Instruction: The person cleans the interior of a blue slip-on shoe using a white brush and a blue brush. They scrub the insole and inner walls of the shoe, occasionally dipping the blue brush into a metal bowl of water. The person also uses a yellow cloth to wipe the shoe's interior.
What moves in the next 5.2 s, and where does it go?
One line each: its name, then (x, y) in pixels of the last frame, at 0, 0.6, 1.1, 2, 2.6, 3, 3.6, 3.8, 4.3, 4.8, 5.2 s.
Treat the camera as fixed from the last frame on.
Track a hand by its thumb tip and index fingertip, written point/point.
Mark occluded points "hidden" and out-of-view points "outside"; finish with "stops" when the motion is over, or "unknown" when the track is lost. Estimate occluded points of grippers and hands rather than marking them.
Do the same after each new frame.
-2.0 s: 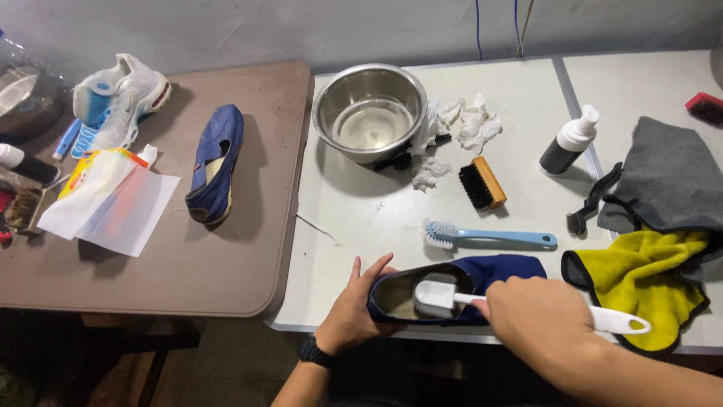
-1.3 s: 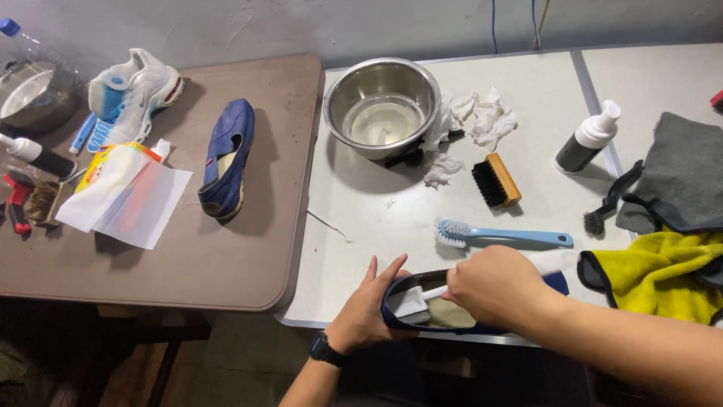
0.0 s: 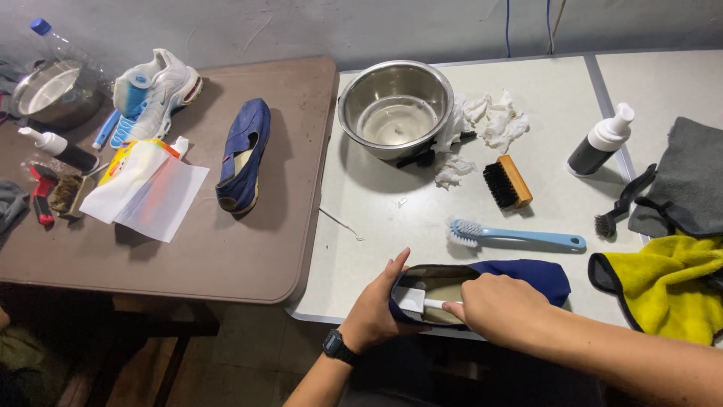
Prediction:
blue slip-on shoe: (474, 287) (461, 306) (471, 286) (475, 291) (478, 287) (479, 291) (480, 292) (480, 293) (472, 288) (476, 297) (471, 288)
white long-handled sponge brush: (491, 312) (499, 283) (492, 307) (525, 303) (496, 316) (499, 326) (529, 303) (503, 318) (499, 299) (538, 282) (493, 301)
left hand: (429, 330)/(408, 249) (425, 333)/(411, 254) (424, 331)/(412, 255) (429, 331)/(409, 253) (423, 327)/(405, 250) (424, 328)/(407, 249) (427, 327)/(409, 248) (428, 332)/(411, 250) (428, 335)/(415, 253) (425, 334)/(409, 251) (422, 334)/(413, 265)
right hand: (443, 306)/(486, 320) (453, 296)/(487, 295) (444, 305)/(472, 312) (485, 319)/(511, 307) (522, 334)/(471, 294) (510, 335)/(472, 304) (517, 317)/(507, 287) (483, 324)/(477, 307) (458, 296)/(499, 315) (503, 289)/(550, 298) (453, 304)/(490, 304)

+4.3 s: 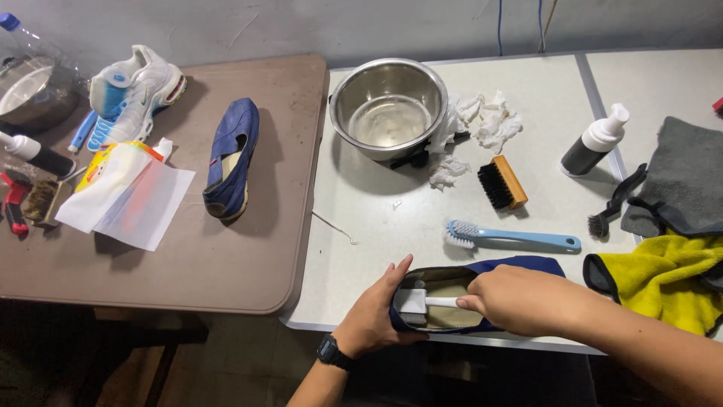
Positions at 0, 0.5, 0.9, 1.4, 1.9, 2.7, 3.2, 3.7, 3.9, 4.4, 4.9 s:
blue slip-on shoe: (469, 292) (473, 301) (467, 291) (473, 300) (473, 303) (473, 304) (470, 297) (480, 301) (469, 297) (478, 302) (475, 303)
white long-handled sponge brush: (497, 303) (535, 285) (490, 304) (536, 302) (512, 298) (510, 305) (493, 308) (559, 297) (488, 300) (530, 281) (545, 297)
left hand: (425, 340)/(410, 257) (422, 340)/(404, 255) (419, 340)/(408, 269) (422, 339)/(415, 277) (425, 336)/(417, 284) (424, 343)/(418, 286) (421, 337)/(416, 285) (427, 341)/(417, 278) stops
right hand: (456, 300)/(497, 319) (500, 292)/(547, 300) (450, 308)/(486, 307) (494, 300)/(538, 313) (472, 309)/(507, 305) (474, 314)/(515, 315) (453, 312)/(493, 314) (510, 300)/(551, 305) (447, 305)/(490, 310) (487, 286)/(526, 294) (498, 297)/(543, 305)

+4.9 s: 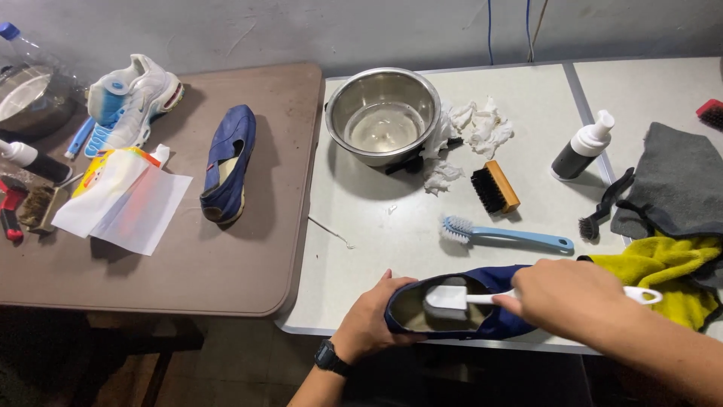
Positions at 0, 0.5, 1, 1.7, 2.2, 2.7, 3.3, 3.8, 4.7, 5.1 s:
blue slip-on shoe: (472, 303) (473, 296) (472, 293) (473, 297) (473, 294) (472, 292) (469, 277) (472, 275) (473, 299) (474, 294)
white long-handled sponge brush: (541, 297) (498, 319) (493, 308) (510, 306) (498, 310) (494, 314) (495, 314) (530, 292) (535, 315) (495, 309)
left hand: (426, 338)/(418, 281) (426, 341)/(412, 274) (424, 349)/(410, 274) (424, 345)/(412, 271) (425, 345)/(412, 272) (419, 349)/(412, 267) (426, 330)/(403, 261) (430, 331)/(404, 261) (416, 340)/(413, 254) (416, 336)/(411, 254)
right hand: (495, 298)/(539, 305) (459, 320)/(497, 326) (454, 311)/(492, 316) (469, 312)/(508, 316) (459, 313)/(499, 321) (451, 316)/(488, 323) (452, 316)/(489, 318) (484, 295)/(523, 301) (493, 320)/(529, 318) (452, 311)/(492, 318)

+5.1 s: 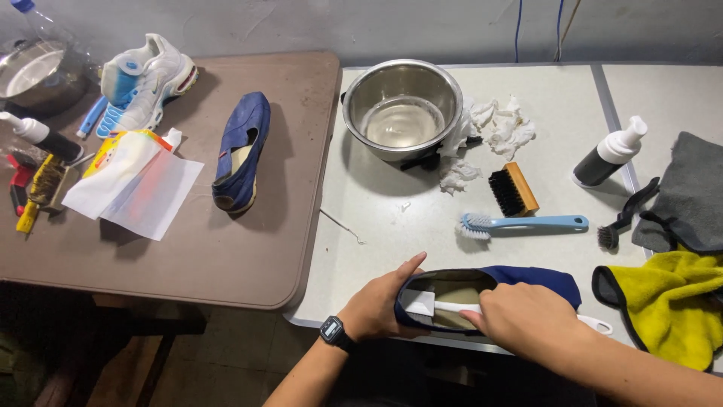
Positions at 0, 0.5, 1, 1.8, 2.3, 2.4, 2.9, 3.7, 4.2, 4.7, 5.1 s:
white long-handled sponge brush: (506, 313) (569, 304) (548, 307) (525, 304) (545, 306) (534, 306) (502, 296) (504, 297) (563, 298) (533, 298) (501, 305)
right hand: (462, 312)/(502, 322) (519, 304)/(563, 314) (497, 305)/(538, 312) (515, 315)/(515, 301) (588, 315)/(565, 300) (560, 330)/(548, 300) (497, 309)/(501, 289) (478, 301)/(516, 302) (540, 300)/(582, 308) (510, 298)/(546, 307) (478, 312)/(511, 307)

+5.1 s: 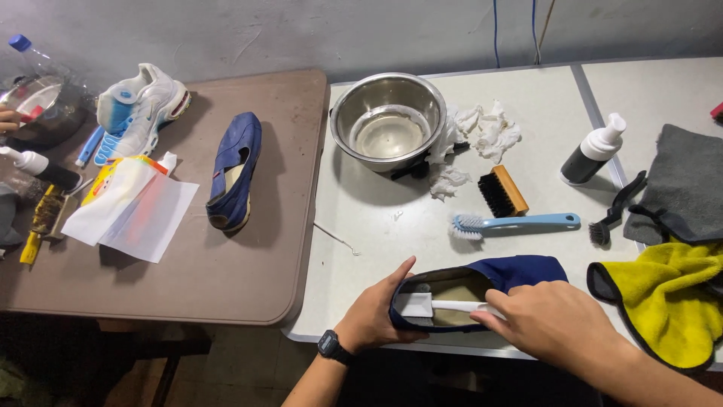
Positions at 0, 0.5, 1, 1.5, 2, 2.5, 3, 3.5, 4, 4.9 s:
white long-handled sponge brush: (499, 310) (496, 302) (495, 303) (501, 312) (504, 319) (563, 308) (517, 319) (502, 311) (518, 307) (499, 314)
left hand: (423, 339)/(413, 256) (424, 344)/(413, 257) (427, 343)/(410, 254) (425, 347)/(413, 257) (425, 341)/(415, 256) (427, 341)/(415, 259) (426, 342)/(414, 257) (424, 340)/(414, 257) (427, 348)/(419, 260) (427, 343)/(419, 274)
right hand: (476, 318)/(509, 312) (465, 309)/(504, 304) (460, 307)/(504, 310) (469, 319)/(512, 320) (478, 328)/(518, 327) (530, 315)/(569, 315) (490, 319)/(525, 321) (470, 312)/(507, 319) (489, 312)/(528, 312) (470, 316)/(495, 318)

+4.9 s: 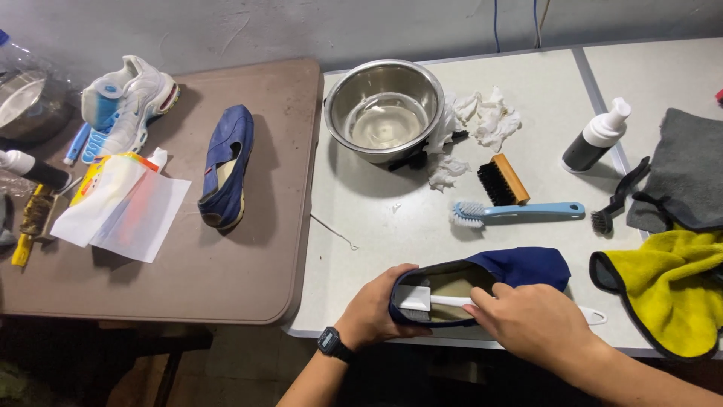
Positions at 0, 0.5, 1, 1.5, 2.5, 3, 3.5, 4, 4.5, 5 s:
blue slip-on shoe: (479, 285) (481, 286) (483, 284) (483, 284) (483, 288) (486, 289) (489, 292) (486, 294) (490, 292) (485, 300)
white long-handled sponge brush: (499, 306) (504, 298) (514, 303) (510, 306) (503, 309) (508, 306) (512, 307) (539, 303) (521, 310) (520, 294)
thin wire pipe-cleaner brush: (333, 231) (333, 231) (329, 227) (392, 200) (391, 209) stops
left hand: (426, 337)/(417, 267) (427, 336)/(419, 266) (373, 254)/(342, 225) (409, 250)/(393, 219) (432, 337)/(414, 266) (435, 340)/(415, 265) stops
right hand: (470, 309)/(495, 310) (469, 304)/(494, 302) (484, 310)/(509, 306) (480, 312)/(506, 309) (471, 316)/(489, 309) (473, 312)/(495, 307) (478, 315)/(499, 308) (509, 308)/(520, 310) (484, 312)/(506, 312) (484, 303)/(514, 300)

